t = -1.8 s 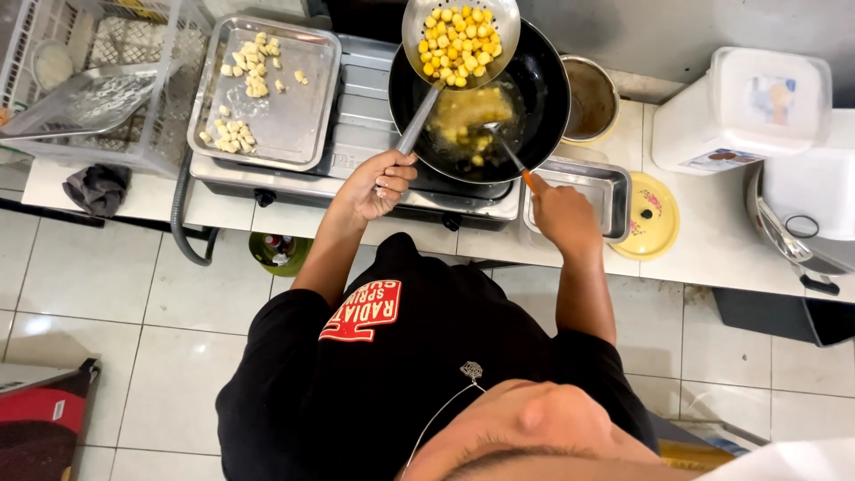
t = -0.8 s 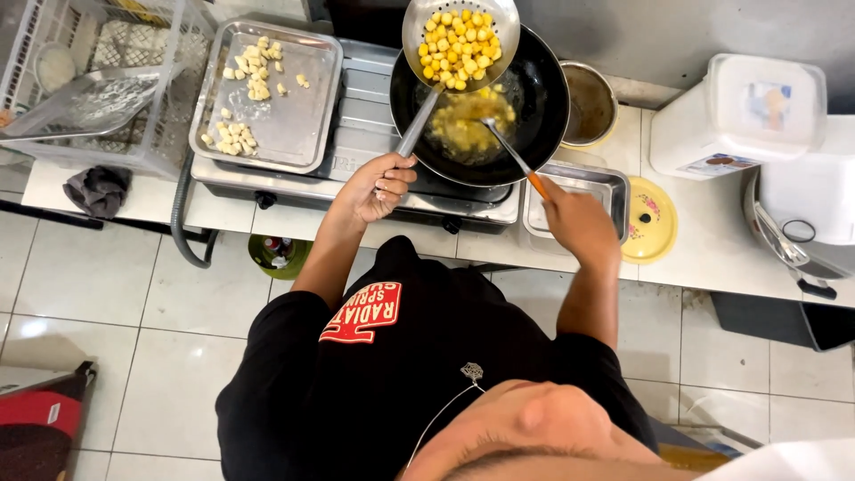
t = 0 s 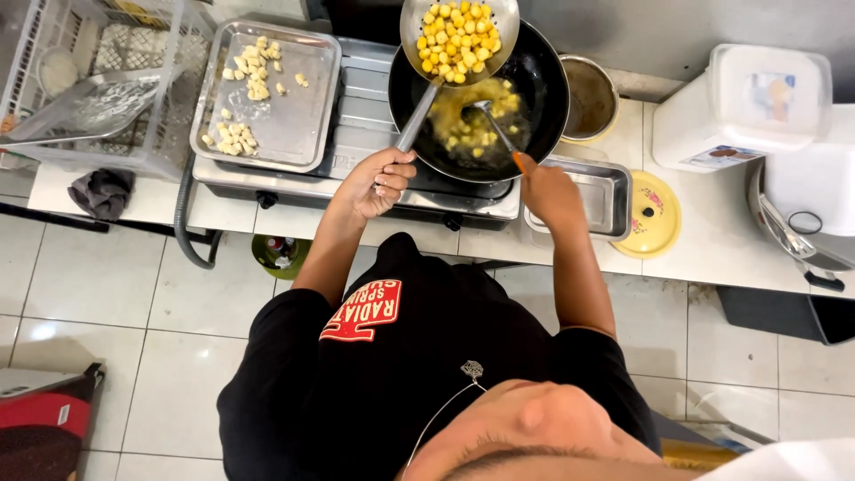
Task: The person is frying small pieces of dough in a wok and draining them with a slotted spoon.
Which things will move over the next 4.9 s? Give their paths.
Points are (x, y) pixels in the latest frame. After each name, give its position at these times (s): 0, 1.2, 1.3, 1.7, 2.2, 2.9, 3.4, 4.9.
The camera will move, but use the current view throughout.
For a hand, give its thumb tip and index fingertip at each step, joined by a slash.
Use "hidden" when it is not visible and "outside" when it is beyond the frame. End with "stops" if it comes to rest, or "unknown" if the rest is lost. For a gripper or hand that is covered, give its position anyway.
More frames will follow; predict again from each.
metal spatula with orange handle: (497, 130) (523, 160) (525, 172) (502, 144) (493, 99) (499, 154) (507, 165) (518, 184)
right hand: (525, 173)/(518, 153) (563, 217)/(558, 193) (569, 226)/(562, 202) (531, 193)/(525, 174) (513, 144)/(512, 121) (550, 202)/(535, 177) (544, 214)/(540, 195) (560, 235)/(558, 218)

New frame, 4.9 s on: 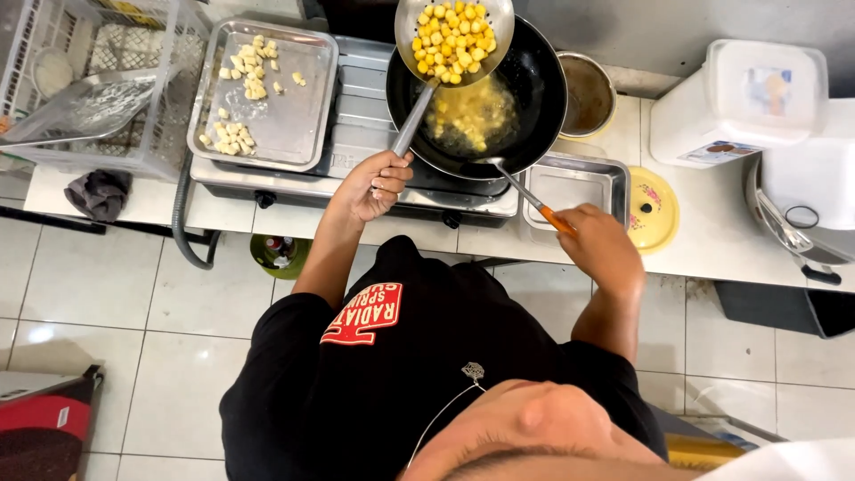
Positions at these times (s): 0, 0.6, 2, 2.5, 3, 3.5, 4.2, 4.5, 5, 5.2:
round metal slotted skimmer: (446, 56) (445, 60) (453, 66) (454, 69) (451, 99) (450, 98) (448, 99) (447, 98) (441, 92) (442, 90)
metal spatula with orange handle: (517, 186) (477, 131) (488, 146) (496, 144) (506, 140) (566, 119) (529, 113) (496, 133) (505, 117) (490, 145)
left hand: (399, 161)/(402, 158) (399, 163)/(401, 161) (405, 164)/(406, 161) (405, 166)/(404, 164) (402, 183)/(395, 185) (415, 174)/(402, 179) (420, 186)/(414, 188) (422, 188)/(418, 190) (414, 175)/(403, 180) (415, 174)/(403, 181)
right hand: (559, 236)/(557, 219) (509, 180)/(509, 161) (525, 187)/(519, 174) (528, 184)/(522, 172) (538, 180)/(534, 167) (576, 187)/(581, 164) (548, 175)/(550, 154) (531, 180)/(525, 164) (541, 188)/(544, 159) (539, 210)/(537, 181)

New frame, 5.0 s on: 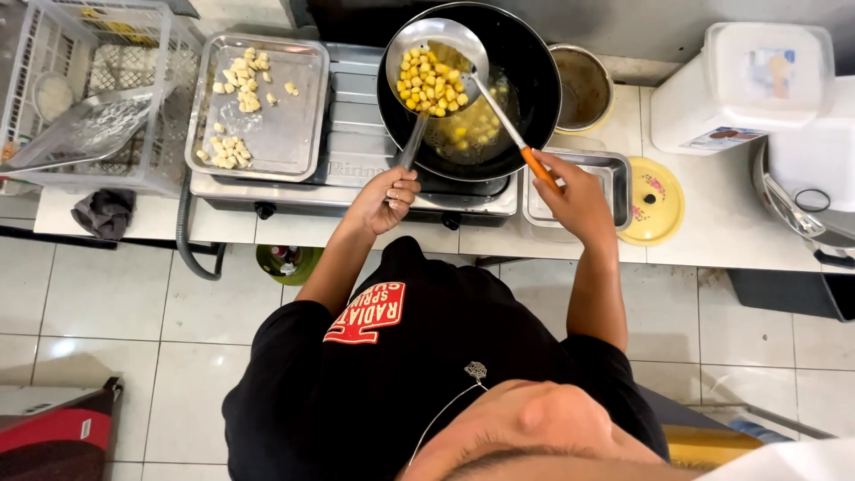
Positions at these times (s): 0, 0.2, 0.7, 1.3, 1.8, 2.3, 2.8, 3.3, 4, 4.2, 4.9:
round metal slotted skimmer: (432, 87) (432, 85) (438, 88) (437, 83) (428, 90) (428, 83) (423, 87) (548, 105) (624, 125) (624, 109) (613, 106)
metal spatula with orange handle: (496, 108) (483, 138) (483, 131) (514, 85) (484, 108) (507, 85) (516, 101) (606, 151) (685, 161) (685, 140) (690, 131)
left hand: (410, 172)/(398, 178) (410, 171)/(399, 178) (413, 176)/(407, 179) (412, 179)/(407, 181) (405, 175)/(393, 182) (399, 183)/(392, 187) (396, 182)/(389, 185) (480, 188)/(479, 187) (592, 199)/(584, 199) (610, 182)/(597, 184) (616, 172)/(603, 175)
right hand: (537, 179)/(538, 149) (535, 201)/(532, 172) (524, 194)/(518, 166) (535, 155)/(538, 129) (520, 174)/(519, 147) (533, 166)/(538, 137) (533, 179)/(540, 151) (593, 228)/(608, 207) (675, 222)/(686, 203) (681, 199)/(690, 178) (689, 184)/(694, 166)

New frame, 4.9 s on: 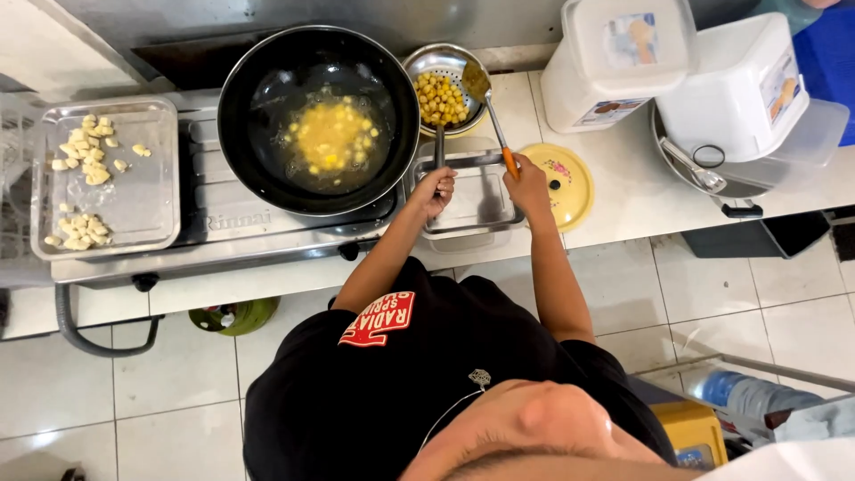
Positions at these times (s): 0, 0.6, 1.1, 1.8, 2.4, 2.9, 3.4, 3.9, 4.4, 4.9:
round metal slotted skimmer: (442, 106) (448, 102) (426, 88) stops
metal spatula with orange handle: (496, 122) (496, 125) (483, 119) (364, 126) (300, 156) (338, 132) (280, 159) (332, 123) (287, 159) (336, 120)
left hand: (454, 171)/(442, 176) (453, 169)/(457, 176) (442, 201)/(434, 211) (222, 210)/(213, 229) (239, 217)/(228, 214) (233, 205)/(229, 200) (217, 207)/(216, 216) (239, 212)/(247, 212) (237, 205)/(245, 207) (136, 203)/(126, 196)
right hand: (508, 173)/(512, 153) (506, 172)/(510, 155) (492, 173)/(498, 156) (384, 180)/(396, 167) (328, 190)/(337, 186) (366, 193)/(373, 172) (322, 203)/(326, 194) (360, 184)/(364, 161) (324, 203)/(324, 189) (358, 171)/(362, 155)

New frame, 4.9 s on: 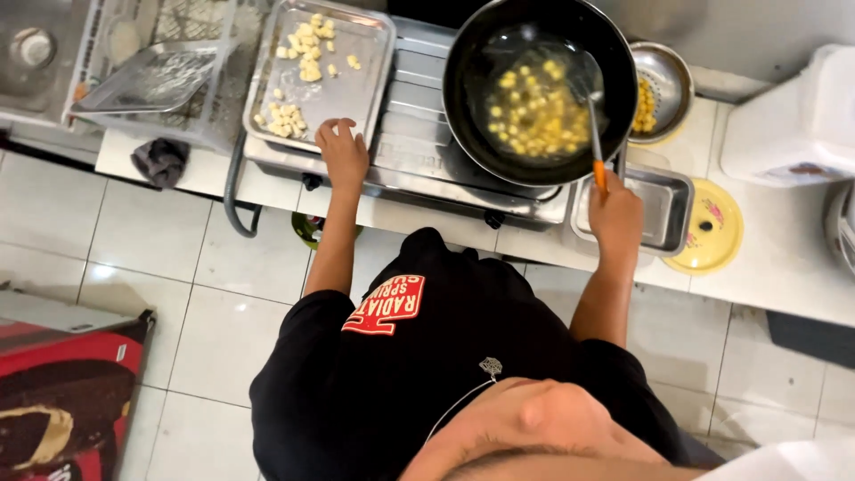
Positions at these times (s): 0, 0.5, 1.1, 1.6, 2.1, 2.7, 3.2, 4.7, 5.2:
metal spatula with orange handle: (594, 130) (536, 136) (590, 139) (525, 148) (574, 198) (561, 114) (562, 159) (628, 114) (593, 138)
left hand: (358, 134)/(351, 124) (375, 132)/(352, 112) (347, 145)/(331, 154) (344, 151)/(338, 154) (386, 166)/(384, 163) (456, 164)/(457, 168) (533, 246)/(536, 243) (512, 203)/(505, 209) (517, 204)/(512, 207)
right hand: (592, 186)/(599, 171) (557, 185)/(561, 172) (596, 188)/(606, 176) (555, 209)/(559, 185) (621, 258)/(605, 236) (569, 175)/(571, 148) (592, 214)/(582, 190) (606, 197)/(626, 180) (587, 211)/(601, 194)

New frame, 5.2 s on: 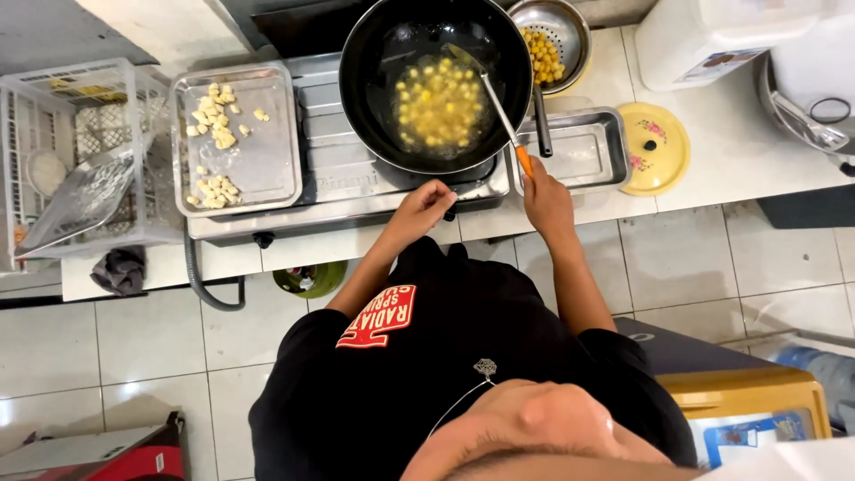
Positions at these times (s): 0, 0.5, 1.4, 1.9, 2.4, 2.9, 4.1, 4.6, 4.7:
round metal slotted skimmer: (544, 61) (544, 61) (528, 78) (535, 81) (581, 76) (533, 106) (329, 116) (312, 91) (309, 87)
metal spatula with orange handle: (500, 110) (517, 103) (596, 128) (604, 136) (659, 125) (666, 87) (487, 96) (472, 126) (456, 144)
left hand: (452, 199)/(450, 204) (505, 214)/(501, 219) (529, 128)/(539, 144) (541, 132)/(532, 144) (551, 156)/(537, 167) (447, 214)/(446, 221) (360, 190)/(352, 201) (355, 184)/(345, 198) (353, 182)/(344, 195)
right hand: (523, 179)/(530, 158) (532, 179)/(539, 161) (602, 191)/(588, 184) (611, 201)/(600, 193) (649, 207)/(637, 197) (649, 198)/(636, 176) (516, 156)/(517, 158) (509, 154)/(511, 164) (491, 166)/(491, 177)

